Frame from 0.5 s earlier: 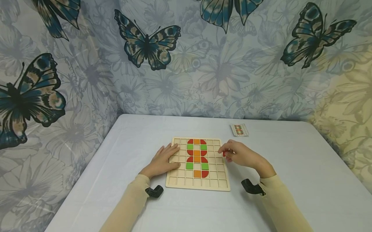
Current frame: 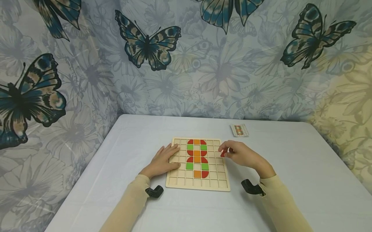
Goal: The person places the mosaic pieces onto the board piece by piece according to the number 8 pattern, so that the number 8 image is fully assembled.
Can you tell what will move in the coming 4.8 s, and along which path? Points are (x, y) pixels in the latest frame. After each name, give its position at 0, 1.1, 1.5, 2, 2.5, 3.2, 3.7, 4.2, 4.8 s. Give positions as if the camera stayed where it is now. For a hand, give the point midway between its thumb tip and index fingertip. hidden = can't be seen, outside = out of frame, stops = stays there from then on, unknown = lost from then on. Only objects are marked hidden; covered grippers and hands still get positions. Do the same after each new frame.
red quarter-circle mosaic piece: (223, 154) (213, 152) (204, 148) (197, 153) (194, 159) (188, 168) (188, 172) stops
right hand: (228, 154) (219, 151) (209, 149) (200, 152) (197, 160) (193, 168) stops

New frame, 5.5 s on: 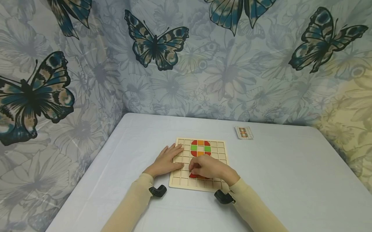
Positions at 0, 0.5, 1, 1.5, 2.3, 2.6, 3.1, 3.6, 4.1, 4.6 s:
right hand: (196, 173) (196, 173) (193, 174) (197, 179) (197, 179) (197, 179) (198, 179) (199, 170) (199, 174) (203, 165)

